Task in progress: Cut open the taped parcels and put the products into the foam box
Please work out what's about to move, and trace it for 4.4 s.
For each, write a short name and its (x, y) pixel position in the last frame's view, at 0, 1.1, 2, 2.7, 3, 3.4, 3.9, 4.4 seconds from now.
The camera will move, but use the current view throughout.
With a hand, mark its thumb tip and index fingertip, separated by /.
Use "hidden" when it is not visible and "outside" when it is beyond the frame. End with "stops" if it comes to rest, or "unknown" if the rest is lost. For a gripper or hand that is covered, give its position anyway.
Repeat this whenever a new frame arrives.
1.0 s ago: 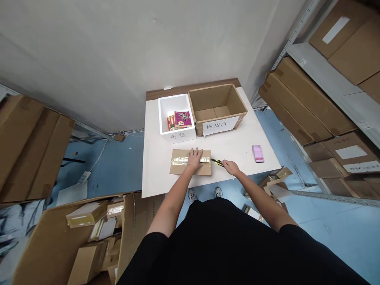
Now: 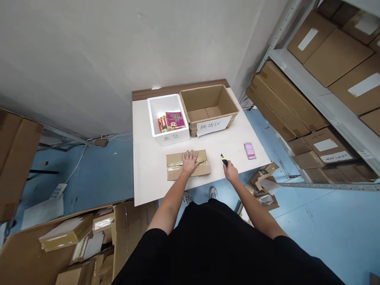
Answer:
black and yellow utility knife: (224, 161) (219, 163) (210, 152) (201, 142) (202, 142) (205, 145) (210, 154) (209, 158)
left hand: (201, 162)/(198, 151) (202, 160)/(197, 152) (193, 172)/(193, 161) (199, 166)/(189, 159) (199, 167)/(195, 156) (200, 173)/(198, 160) (198, 174)/(196, 158) (195, 177)/(194, 161)
right hand: (222, 165)/(224, 162) (217, 165)/(219, 165) (203, 157)/(210, 153) (197, 151)/(203, 143) (198, 150)/(204, 144) (201, 153)/(207, 147) (208, 155)/(208, 156) (205, 162)/(212, 161)

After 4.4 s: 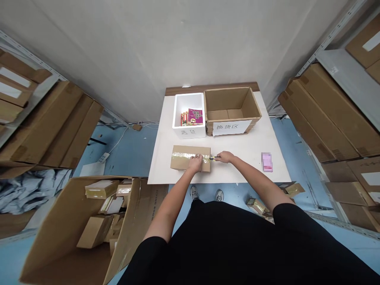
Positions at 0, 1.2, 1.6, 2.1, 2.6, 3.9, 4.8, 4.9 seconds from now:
small taped cardboard parcel: (191, 158) (191, 158) (191, 159) (193, 160) (210, 164) (197, 153) (202, 155) (203, 156)
black and yellow utility knife: (217, 158) (216, 164) (216, 163) (218, 162) (230, 157) (209, 158) (199, 143) (200, 143)
left hand: (200, 173)/(203, 158) (203, 158)/(202, 148) (203, 157)/(203, 148) (203, 158)/(202, 149) (212, 168)/(202, 156) (191, 158)/(187, 153) (207, 168)/(200, 150) (206, 167)/(199, 150)
right hand: (213, 161)/(220, 162) (215, 166)/(215, 161) (216, 166)/(220, 161) (209, 164)/(217, 161) (225, 153)/(226, 156) (205, 155)/(207, 159) (199, 145)/(199, 140) (198, 144)/(199, 140)

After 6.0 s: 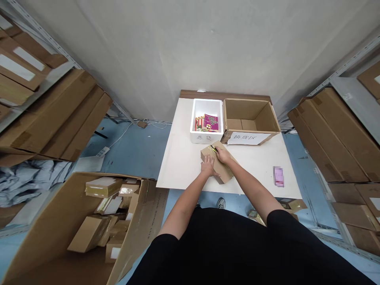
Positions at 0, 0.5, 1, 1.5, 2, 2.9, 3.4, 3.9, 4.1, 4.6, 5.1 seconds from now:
black and yellow utility knife: (214, 149) (216, 151) (229, 166) (245, 170) (244, 165) (238, 170) (240, 178) (238, 174) (238, 174) (236, 176) (238, 150)
left hand: (221, 177)/(213, 157) (221, 177)/(213, 157) (220, 175)/(213, 157) (220, 174)/(213, 156) (225, 181)/(231, 167) (224, 183)/(225, 166) (227, 180)/(225, 166) (226, 166)/(226, 154) (226, 166)/(225, 154) (226, 166)/(225, 154) (217, 168)/(213, 159)
right hand: (216, 152)/(215, 147) (217, 154)/(216, 150) (230, 173)/(228, 167) (243, 173)/(243, 169) (237, 167)/(244, 161) (235, 170)/(240, 174) (238, 176)/(241, 184) (238, 176)/(237, 172) (237, 176)/(236, 172) (233, 176)/(237, 175) (231, 151)/(238, 149)

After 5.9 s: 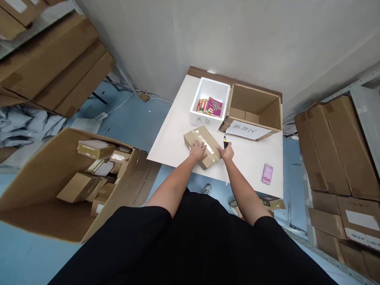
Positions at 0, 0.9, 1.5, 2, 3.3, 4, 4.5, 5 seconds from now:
small taped cardboard parcel: (203, 147) (196, 146) stops
black and yellow utility knife: (226, 143) (224, 144) (221, 155) (222, 162) (217, 158) (216, 158) (236, 166) (220, 149)
left hand: (207, 156)/(206, 147) (206, 164)/(209, 149) (204, 164)/(208, 148) (208, 153)/(209, 141) (210, 150)/(210, 142) (209, 148)/(209, 140) (209, 149)/(210, 141) (201, 145)/(199, 136)
right hand: (218, 146)/(226, 144) (219, 145)/(223, 145) (216, 154)/(222, 159) (223, 159)/(220, 164) (215, 160)/(219, 159) (213, 160)/(216, 157) (232, 166)/(234, 167) (214, 147)/(221, 149)

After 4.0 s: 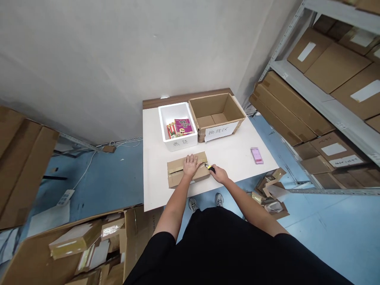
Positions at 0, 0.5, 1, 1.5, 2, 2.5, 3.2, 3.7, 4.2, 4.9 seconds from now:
small taped cardboard parcel: (188, 169) (190, 170) (187, 170) (190, 170) (192, 170) (175, 173) (182, 170) (179, 172) (178, 169) (176, 173)
black and yellow utility knife: (211, 169) (232, 164) (211, 158) (220, 163) (232, 167) stops
left hand: (201, 163)/(197, 156) (202, 164)/(198, 157) (192, 165)/(186, 158) (190, 169)/(181, 164) (191, 169)/(181, 164) (156, 179)/(159, 179) (179, 186)/(178, 181) (169, 172)/(170, 167) (166, 159)/(164, 151) (165, 167)/(164, 157)
right hand: (210, 172)/(211, 167) (228, 167)/(231, 166) (204, 160)/(211, 158) (218, 157)/(220, 161) (213, 164)/(213, 161) (188, 166)/(190, 160) (200, 164)/(202, 156) (197, 166)/(194, 164) (191, 171)/(191, 164) (179, 180)/(179, 170)

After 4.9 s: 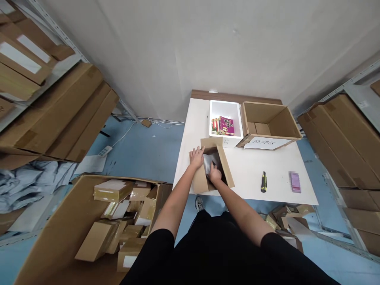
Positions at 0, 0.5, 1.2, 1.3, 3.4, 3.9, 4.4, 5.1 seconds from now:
small taped cardboard parcel: (211, 167) (208, 167) (196, 162) stops
dark-covered book: (213, 167) (216, 167) (253, 167) (250, 169) (245, 166) (267, 165) (284, 166) (286, 166)
translucent white wrapping sheet: (208, 162) (211, 159) (243, 152) (240, 156) (226, 160) (226, 160) (226, 160) hidden
left hand: (203, 157)/(204, 147) (210, 179)/(201, 165) (190, 172)/(185, 158) (188, 171)/(183, 158) (235, 172)/(233, 169) (246, 171)/(241, 162) (251, 164)/(245, 154) (249, 164)/(244, 148)
right hand: (210, 174)/(211, 164) (221, 168)/(218, 160) (251, 163)/(250, 158) (248, 166)/(247, 161) (241, 183)/(238, 172) (259, 172)/(256, 164) (269, 170)/(266, 160) (267, 165)/(263, 155)

